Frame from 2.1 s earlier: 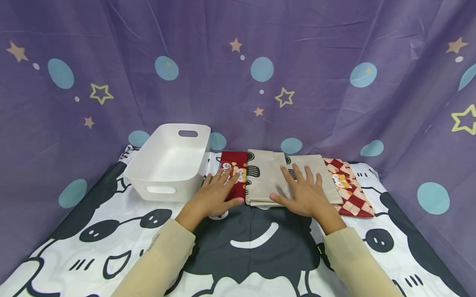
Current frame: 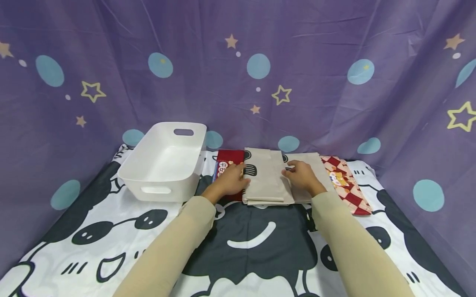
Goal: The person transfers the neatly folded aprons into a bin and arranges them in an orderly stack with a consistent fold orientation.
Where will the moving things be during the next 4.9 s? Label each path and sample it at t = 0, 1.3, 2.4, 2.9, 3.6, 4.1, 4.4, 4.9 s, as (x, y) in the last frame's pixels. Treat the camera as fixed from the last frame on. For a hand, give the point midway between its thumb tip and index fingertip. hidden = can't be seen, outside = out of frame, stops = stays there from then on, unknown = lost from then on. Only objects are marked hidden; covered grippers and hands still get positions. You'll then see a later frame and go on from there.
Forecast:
folded beige apron with utensil print: (266, 175) (266, 174) (265, 167) (265, 163) (262, 157) (257, 152) (255, 148) (247, 144)
left hand: (243, 172) (242, 173) (241, 168) (241, 163) (236, 158) (232, 152) (229, 148) (221, 143)
right hand: (280, 168) (278, 173) (278, 164) (278, 160) (276, 154) (273, 149) (270, 145) (263, 141)

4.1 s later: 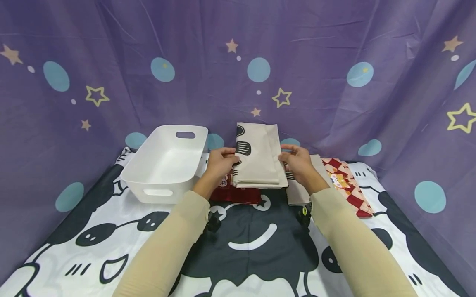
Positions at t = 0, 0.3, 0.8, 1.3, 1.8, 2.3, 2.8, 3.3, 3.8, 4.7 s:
folded beige apron with utensil print: (258, 153) (255, 150) (246, 146) (236, 142) (221, 143) (205, 144) (193, 145) (183, 144) (176, 146) (167, 147)
left hand: (233, 154) (230, 150) (222, 145) (210, 141) (195, 141) (183, 143) (172, 142) (163, 142) (159, 143) (150, 144)
right hand: (274, 151) (271, 147) (264, 143) (253, 139) (239, 141) (228, 141) (217, 142) (209, 143) (203, 144) (193, 150)

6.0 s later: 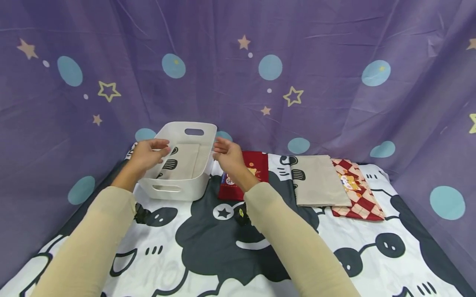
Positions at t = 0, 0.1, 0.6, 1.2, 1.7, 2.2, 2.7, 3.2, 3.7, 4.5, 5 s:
left hand: (165, 145) (165, 146) (171, 145) (183, 144) (195, 144) (208, 142) (222, 143) (228, 148) (228, 159) (223, 165) (223, 169)
right hand: (209, 146) (211, 145) (222, 145) (240, 146) (251, 150) (262, 155) (266, 159) (266, 161) (263, 166) (260, 171) (260, 172)

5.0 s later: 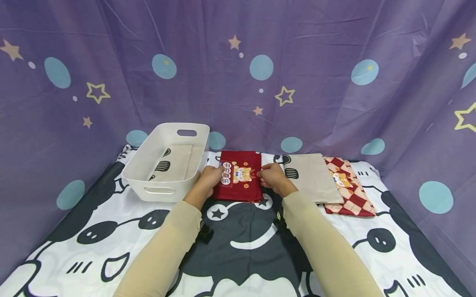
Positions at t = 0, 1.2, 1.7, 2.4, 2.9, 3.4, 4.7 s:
folded red apron with cartoon print: (239, 175) (241, 174) (242, 174) (244, 170) (246, 163) (249, 157) (246, 144)
left hand: (217, 169) (218, 174) (219, 173) (222, 171) (221, 166) (222, 159) (218, 147)
right hand: (254, 171) (254, 171) (252, 171) (255, 167) (258, 160) (261, 153) (260, 140)

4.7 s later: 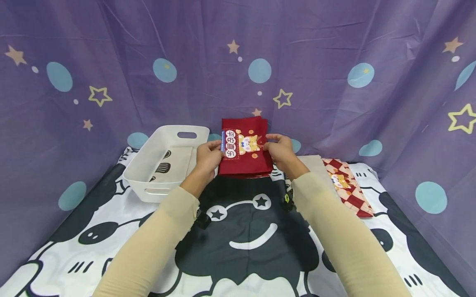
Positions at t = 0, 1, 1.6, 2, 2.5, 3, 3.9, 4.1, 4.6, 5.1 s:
folded red apron with cartoon print: (245, 145) (230, 144) (216, 144) (207, 145) (200, 144) (192, 144) (178, 147) (176, 147) (171, 148) (175, 166)
left hand: (218, 148) (202, 146) (189, 146) (181, 146) (173, 144) (167, 144) (154, 146) (152, 146) (149, 147) (149, 149)
right hand: (259, 141) (245, 141) (233, 141) (226, 141) (217, 140) (211, 139) (197, 144) (195, 145) (190, 145) (193, 142)

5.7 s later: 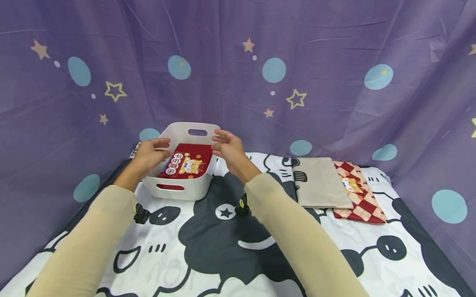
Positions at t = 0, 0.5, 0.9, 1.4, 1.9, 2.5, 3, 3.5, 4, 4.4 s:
left hand: (165, 146) (176, 145) (188, 145) (201, 145) (218, 146) (237, 153) (251, 160) (263, 165) (270, 170) (274, 175)
right hand: (208, 138) (220, 139) (232, 141) (249, 143) (267, 147) (285, 157) (307, 165) (323, 168) (340, 168) (343, 174)

